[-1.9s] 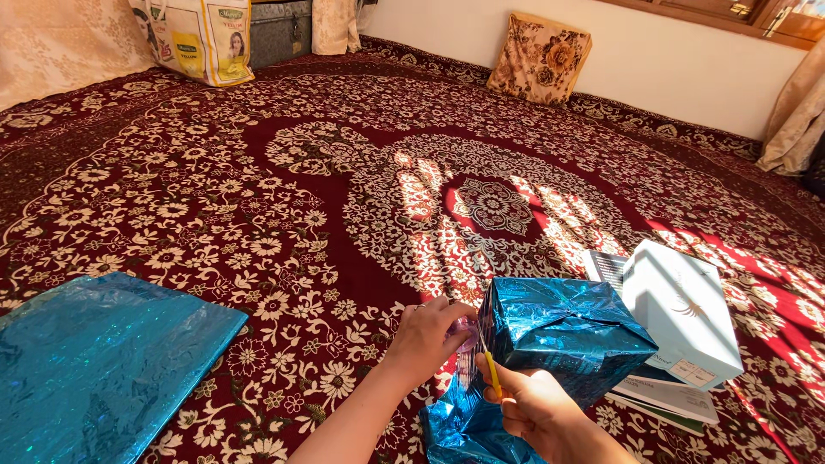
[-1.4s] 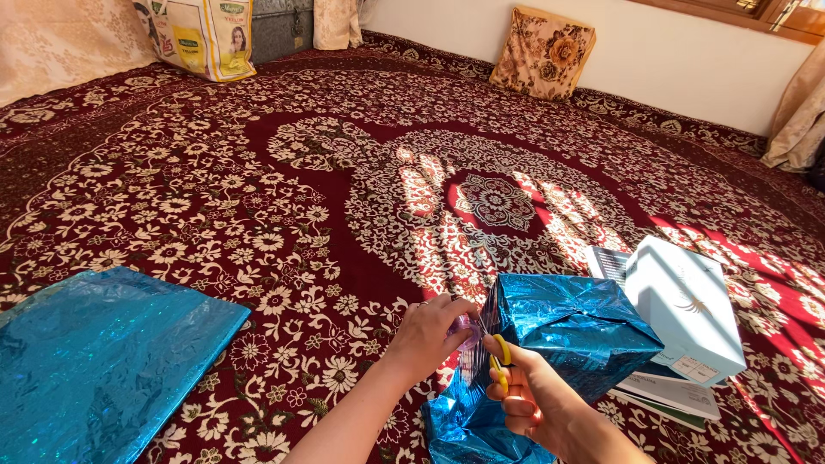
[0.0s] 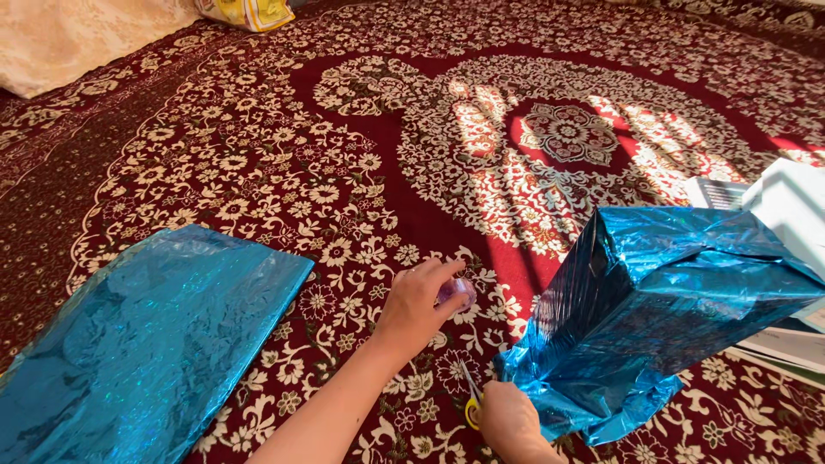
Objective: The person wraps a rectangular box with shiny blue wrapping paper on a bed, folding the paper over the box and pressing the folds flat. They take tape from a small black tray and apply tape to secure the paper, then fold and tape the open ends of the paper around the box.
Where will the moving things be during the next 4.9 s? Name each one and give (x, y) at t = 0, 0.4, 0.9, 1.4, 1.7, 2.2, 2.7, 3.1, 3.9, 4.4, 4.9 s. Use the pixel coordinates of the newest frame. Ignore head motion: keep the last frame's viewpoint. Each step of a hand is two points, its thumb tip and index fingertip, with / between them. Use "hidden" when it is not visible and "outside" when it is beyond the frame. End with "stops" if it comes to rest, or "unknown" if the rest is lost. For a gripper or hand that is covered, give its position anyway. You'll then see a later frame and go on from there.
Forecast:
box wrapped in shiny blue paper: (651, 309) (651, 309) (651, 309) (651, 309) (651, 309) (651, 309) (651, 309) (651, 309) (650, 304) (667, 309) (680, 281)
small purple tape roll: (455, 295) (512, 264) outside outside outside outside outside outside hidden hidden hidden
left hand: (466, 299)/(460, 266) (511, 276)/(502, 224) outside outside outside outside outside outside (584, 237)/(557, 231) (614, 244)/(608, 244) (526, 248)/(494, 229)
right hand: (476, 409)/(490, 405) (573, 256)/(530, 280) outside outside outside outside outside outside (689, 322)/(710, 233) (709, 338)/(661, 203) (809, 259)/(781, 239)

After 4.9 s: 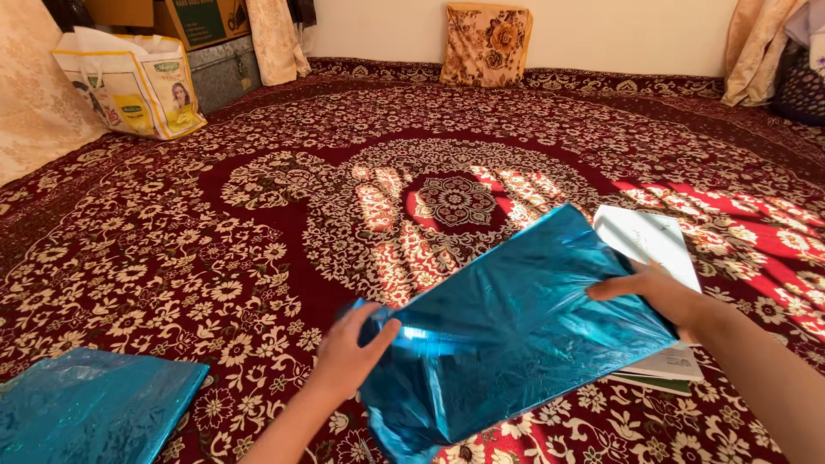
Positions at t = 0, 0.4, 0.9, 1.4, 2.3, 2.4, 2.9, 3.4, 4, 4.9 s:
box wrapped in shiny blue paper: (509, 329) (518, 376) (548, 420) (547, 424) (541, 425) (545, 428) (541, 426) (448, 432) (499, 408) (499, 396)
left hand: (391, 320)/(372, 304) (380, 372)/(354, 365) (409, 454)/(402, 451) outside/(402, 443) (431, 378)/(429, 354) (481, 373)/(474, 332) (514, 400)/(508, 359) (397, 432)/(387, 422) outside/(452, 432) outside
right hand: (591, 294)/(589, 277) (627, 371)/(611, 389) (634, 377)/(651, 349) (493, 438)/(506, 382) outside/(495, 433) outside/(533, 433) outside/(546, 445) (531, 394)/(538, 399) (543, 446)/(551, 412) outside/(556, 461)

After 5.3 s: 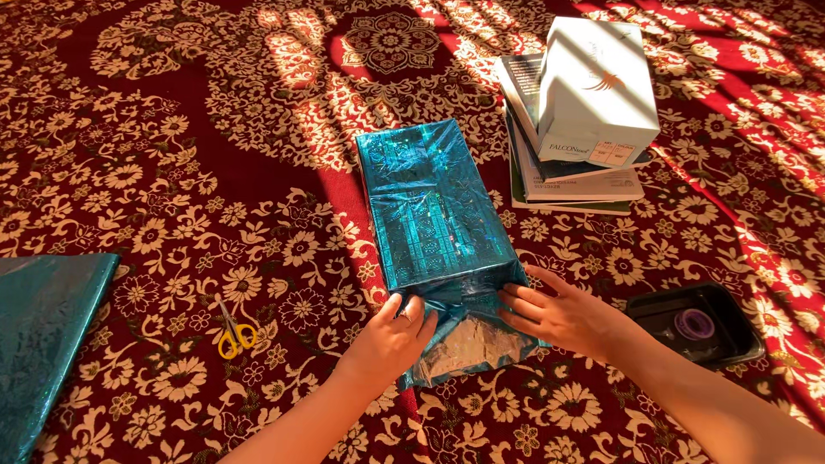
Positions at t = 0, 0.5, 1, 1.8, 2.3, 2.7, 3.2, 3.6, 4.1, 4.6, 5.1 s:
left hand: (405, 333)/(430, 309) (406, 339)/(405, 331) (418, 335)/(422, 323) (402, 328)/(383, 324) (406, 315)/(380, 310) (412, 355)/(393, 320) (392, 356)/(403, 341) (416, 360)/(411, 347) (444, 360)/(449, 317) (439, 352)/(451, 305) (454, 341)/(481, 288)
right hand: (557, 318)/(503, 309) (540, 309)/(529, 311) (532, 314)/(530, 317) (547, 293)/(532, 274) (510, 290)/(529, 278) (548, 336)/(513, 304) (543, 337)/(499, 305) (485, 361)/(450, 310) (478, 357)/(453, 314) (516, 298)/(541, 279) (532, 325)/(542, 331)

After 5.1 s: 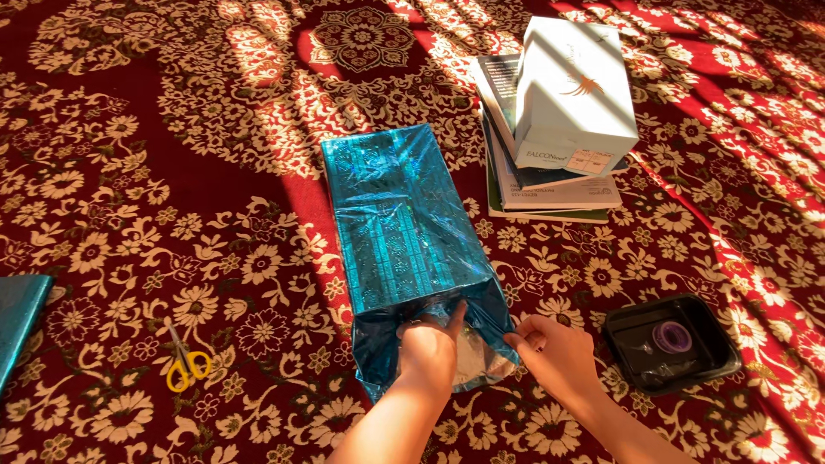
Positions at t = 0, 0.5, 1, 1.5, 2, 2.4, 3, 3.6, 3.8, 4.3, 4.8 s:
left hand: (430, 354)/(457, 298) (422, 366)/(459, 309) (429, 359)/(452, 309) (427, 362)/(462, 300) (421, 360)/(465, 304) (419, 368)/(465, 307) (428, 367)/(448, 312) (458, 376)/(447, 315) (432, 342)/(428, 327) (427, 333)/(433, 328) (434, 327)/(435, 314)
right hand: (509, 337)/(519, 343) (512, 341)/(520, 346) (533, 365)/(529, 339) (513, 368)/(517, 339) (522, 353)/(532, 362) (507, 347)/(513, 344) (508, 378)/(496, 363) (506, 348)/(514, 341) (506, 331)/(517, 327) (503, 315)/(513, 310) (502, 327)/(511, 307)

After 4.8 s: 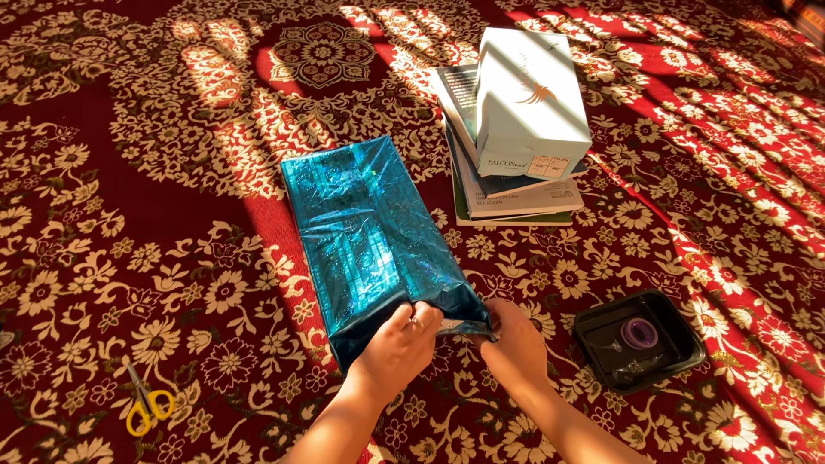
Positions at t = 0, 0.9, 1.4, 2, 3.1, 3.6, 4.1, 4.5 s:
box wrapped in shiny blue paper: (374, 245) (373, 244) (381, 211) (406, 236) (371, 237) (376, 237) (368, 236) (370, 233)
left hand: (409, 339)/(409, 326) (407, 323)/(380, 268) (387, 283)/(305, 168) (343, 221)/(313, 178) (276, 318)/(252, 299) (378, 241)/(357, 207) (413, 211)/(400, 190) (444, 265)/(442, 249)
right hand: (476, 333)/(483, 313) (478, 309)/(476, 301) (435, 115)/(426, 126) outside (483, 127)/(479, 123) (493, 125)/(484, 125) (502, 120)/(500, 115) (508, 133)/(507, 130)

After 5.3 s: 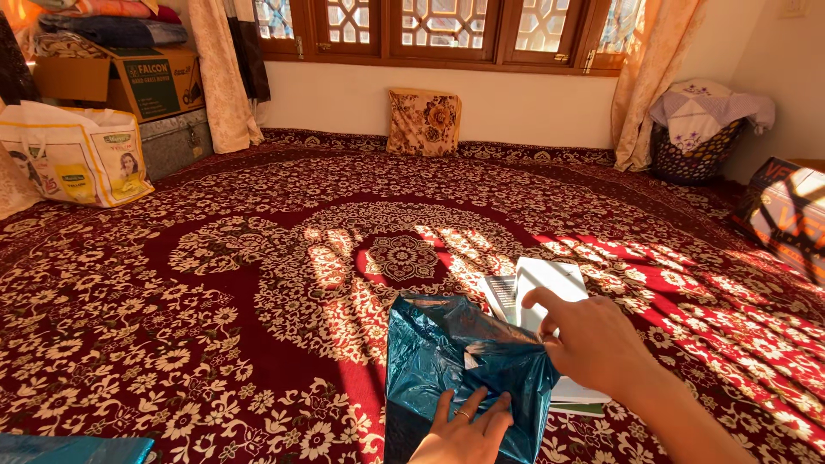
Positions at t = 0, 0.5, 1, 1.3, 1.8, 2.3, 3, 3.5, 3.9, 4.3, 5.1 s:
box wrapped in shiny blue paper: (464, 393) (466, 386) (469, 387) (469, 388) (473, 384) (473, 379) (471, 387) (473, 389) (475, 383) (476, 391) (471, 404)
left hand: (499, 445)/(501, 419) (512, 439)/(513, 414) (510, 434)/(511, 400) (515, 438)/(513, 402) (516, 433)/(512, 401) (520, 425)/(518, 397) (523, 428)/(502, 394) (506, 402)/(486, 367) (506, 405)/(480, 359) (498, 398)/(472, 369) (490, 391)/(497, 355)
right hand: (549, 342)/(528, 307) (545, 373)/(570, 365) (537, 371)/(581, 367) (550, 371)/(552, 354) (564, 357)/(548, 347) (561, 273)/(532, 303) (527, 323)/(512, 323) (533, 362)/(515, 341) (510, 374)/(509, 347) (524, 387)/(503, 380) (513, 384)/(513, 377)

